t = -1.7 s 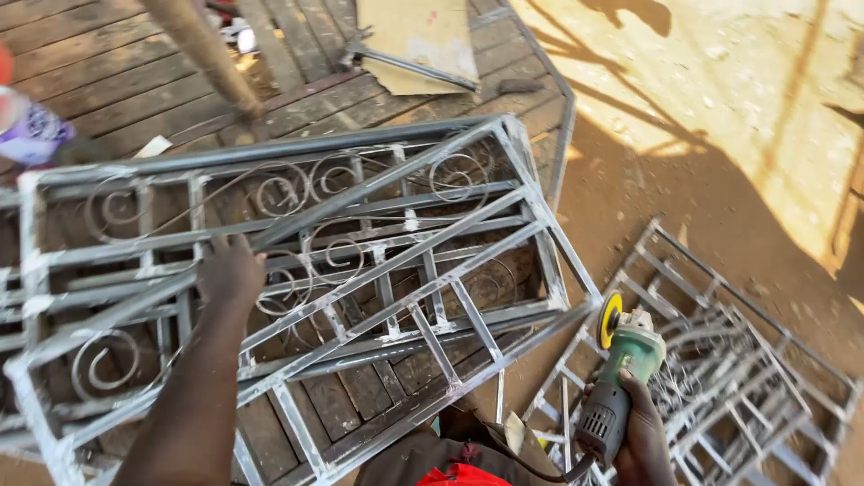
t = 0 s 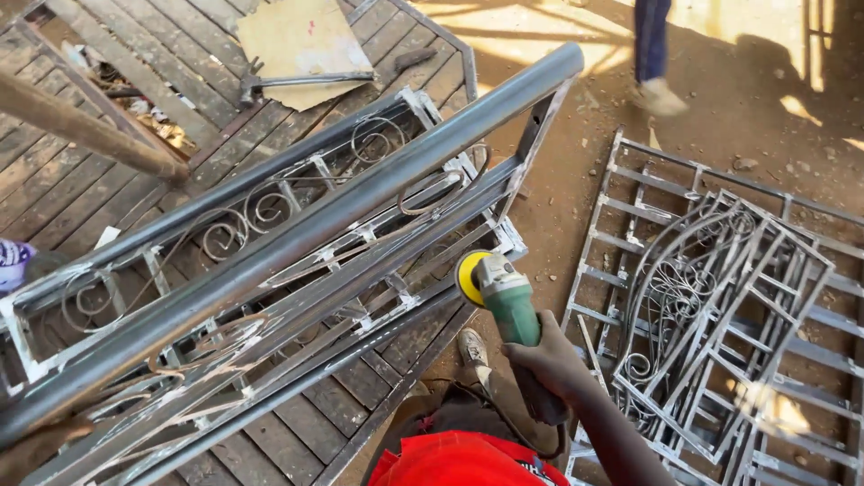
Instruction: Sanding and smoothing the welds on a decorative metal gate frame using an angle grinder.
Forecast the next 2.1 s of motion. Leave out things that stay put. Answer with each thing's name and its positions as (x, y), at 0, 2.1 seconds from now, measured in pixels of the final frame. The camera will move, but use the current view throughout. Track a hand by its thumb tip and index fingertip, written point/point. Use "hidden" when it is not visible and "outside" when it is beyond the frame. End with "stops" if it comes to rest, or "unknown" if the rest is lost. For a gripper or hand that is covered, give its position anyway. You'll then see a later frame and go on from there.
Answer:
green angle grinder with yellow disc: (516, 321) (493, 284)
right hand: (503, 349)/(524, 327) (473, 305)/(499, 289)

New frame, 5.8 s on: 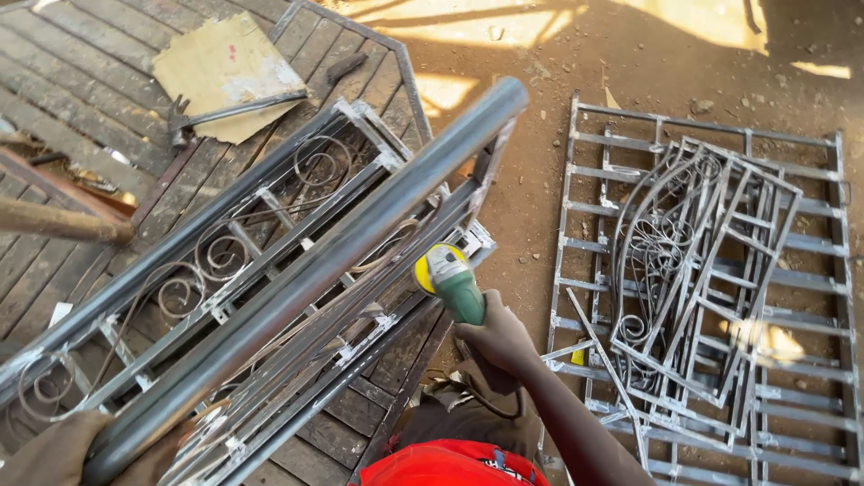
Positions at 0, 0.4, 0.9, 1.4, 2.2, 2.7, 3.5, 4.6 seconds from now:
green angle grinder with yellow disc: (463, 302) (433, 324) (433, 311) (438, 308) (424, 333) (392, 379) (344, 426) (317, 449)
decorative metal gate frame with round top rail: (317, 311) (282, 324) (233, 356) (244, 366) (203, 387) (148, 433) (101, 479) outside
left hand: (182, 441)/(136, 429) (191, 443)/(120, 471) (205, 413)/(98, 464) (211, 412)/(101, 461) (202, 403)/(88, 449) (198, 401)/(82, 433) (198, 407)/(89, 416) (179, 422)/(62, 446)
right hand: (455, 333)/(478, 312) (434, 358)/(450, 330) (432, 344)/(447, 316) (437, 339)/(456, 317) (431, 370)/(439, 333) (401, 416)/(405, 372) (349, 461)/(362, 428) outside/(324, 443)

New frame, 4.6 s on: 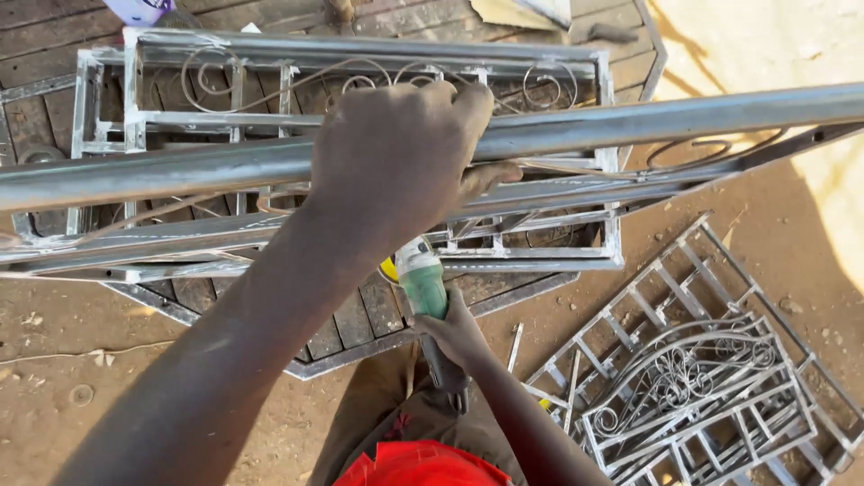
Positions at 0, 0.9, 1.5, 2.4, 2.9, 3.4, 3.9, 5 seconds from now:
green angle grinder with yellow disc: (427, 296) (335, 290) (331, 288) (341, 286) (366, 286) (354, 320) (375, 304) (289, 321)
decorative metal gate frame with round top rail: (412, 182) (158, 191) (233, 184) (291, 187) (360, 176) (380, 174) (388, 171) (210, 198)
left hand: (522, 181)/(451, 122) (201, 223)/(105, 154) (208, 203)/(136, 123) (213, 193)/(132, 130) (220, 181)/(124, 142) (218, 170)/(146, 129) (199, 177)/(116, 154) (222, 208)/(121, 142)
right hand: (411, 321)/(428, 297) (317, 317)/(348, 309) (318, 315)/(344, 305) (330, 314)/(359, 297) (349, 313)/(363, 289) (354, 337)/(351, 338) (377, 320)/(358, 338) (280, 358)/(309, 327)

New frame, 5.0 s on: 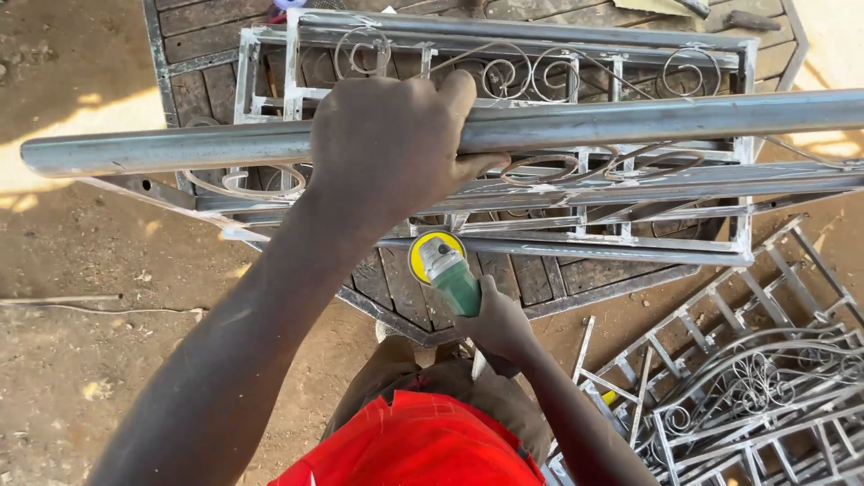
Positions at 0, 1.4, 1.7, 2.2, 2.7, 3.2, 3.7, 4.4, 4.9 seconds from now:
green angle grinder with yellow disc: (459, 289) (447, 287) (442, 288) (443, 292) (442, 289) (440, 290) (445, 292) (449, 292) (441, 287)
decorative metal gate frame with round top rail: (506, 162) (486, 188) (481, 193) (490, 192) (491, 195) (491, 202) (509, 204) (526, 208) (503, 203)
left hand: (508, 172)/(440, 109) (520, 180)/(434, 115) (519, 178)/(435, 114) (519, 177)/(437, 112) (523, 180)/(435, 117) (522, 183)/(437, 122) (521, 196)/(440, 120) (521, 207)/(429, 146) (517, 193)/(431, 129)
right hand: (456, 323)/(475, 296) (460, 291)/(435, 299) (454, 289)/(429, 291) (455, 295)/(432, 302) (453, 294)/(431, 299) (451, 296)/(427, 303) (459, 301)/(429, 304) (462, 305)/(433, 305) (452, 295)/(428, 300)

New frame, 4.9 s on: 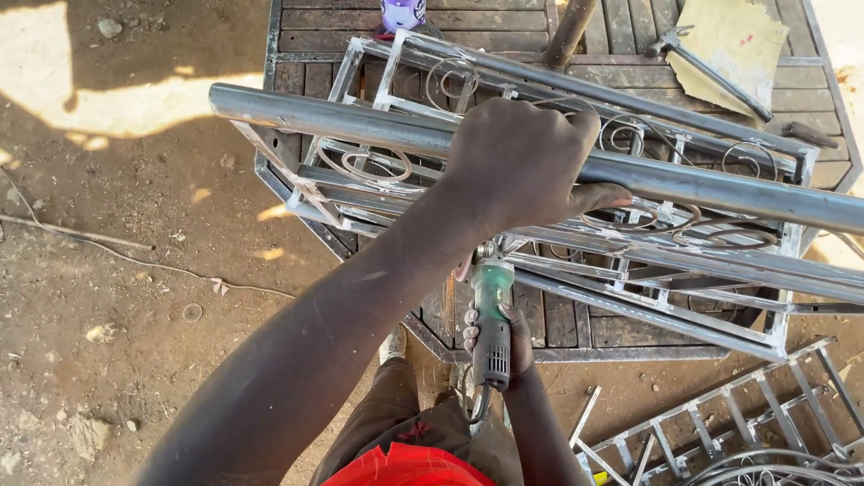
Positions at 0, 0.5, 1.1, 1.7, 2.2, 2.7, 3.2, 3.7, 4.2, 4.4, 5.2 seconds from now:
green angle grinder with yellow disc: (493, 300) (500, 306) (501, 316) (409, 296) (342, 261) (341, 252) (336, 246) (338, 244) (337, 250) (334, 253) (338, 236)
decorative metal gate frame with round top rail: (614, 213) (614, 211) (640, 227) (548, 183) (438, 157) (447, 142) (448, 137) (448, 128) (441, 121) (440, 120) (439, 130)
left hand: (635, 204)/(560, 138) (634, 203)/(563, 134) (629, 213)/(559, 156) (388, 154)/(351, 113) (383, 160)/(362, 101) (395, 138)/(386, 58) (399, 129)/(380, 63) (402, 121)/(374, 61) (401, 126)/(361, 63) (400, 119)/(368, 56) (396, 128)/(384, 45)
right hand: (503, 310)/(476, 310) (511, 313)/(479, 312) (505, 328)/(479, 325) (388, 320)/(421, 312) (322, 279)/(351, 279) (319, 269)/(348, 270) (312, 260)/(341, 264) (315, 260)/(343, 263) (316, 268)/(344, 267) (311, 271)/(341, 271) (320, 251)/(348, 249)

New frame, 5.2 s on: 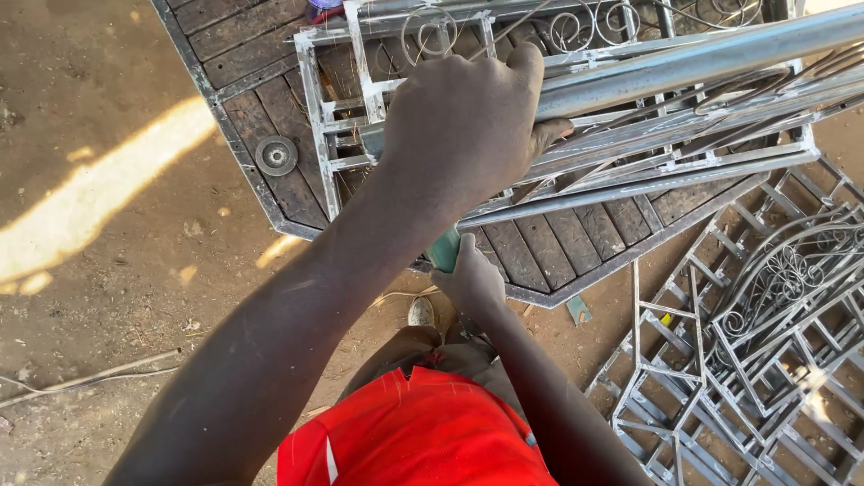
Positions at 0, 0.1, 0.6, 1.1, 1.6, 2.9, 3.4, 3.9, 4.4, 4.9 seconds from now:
green angle grinder with yellow disc: (444, 252) (442, 251) (452, 259) (478, 273) (484, 279) (494, 296) (578, 304) (716, 230) outside outside
decorative metal gate frame with round top rail: (648, 111) (646, 111) (649, 112) (663, 106) (673, 109) (680, 117) (692, 137) (766, 124) (811, 86) (767, 91)
left hand: (579, 128)/(517, 40) (580, 129)/(510, 57) (575, 129)/(516, 48) (567, 137)/(508, 73) (563, 136)/(509, 60) (570, 131)/(512, 116) (589, 151)/(520, 121) (580, 163)/(478, 151) (814, 77)/(807, 38) (735, 89)/(656, 73)
right hand: (437, 275)/(460, 259) (435, 274)/(458, 255) (448, 293)/(470, 271) (467, 301)/(488, 287) (471, 305)/(487, 290) (472, 331)/(503, 305) (565, 344)/(588, 310) (700, 263)/(713, 234) (842, 256)/(847, 236) (862, 241)/outside

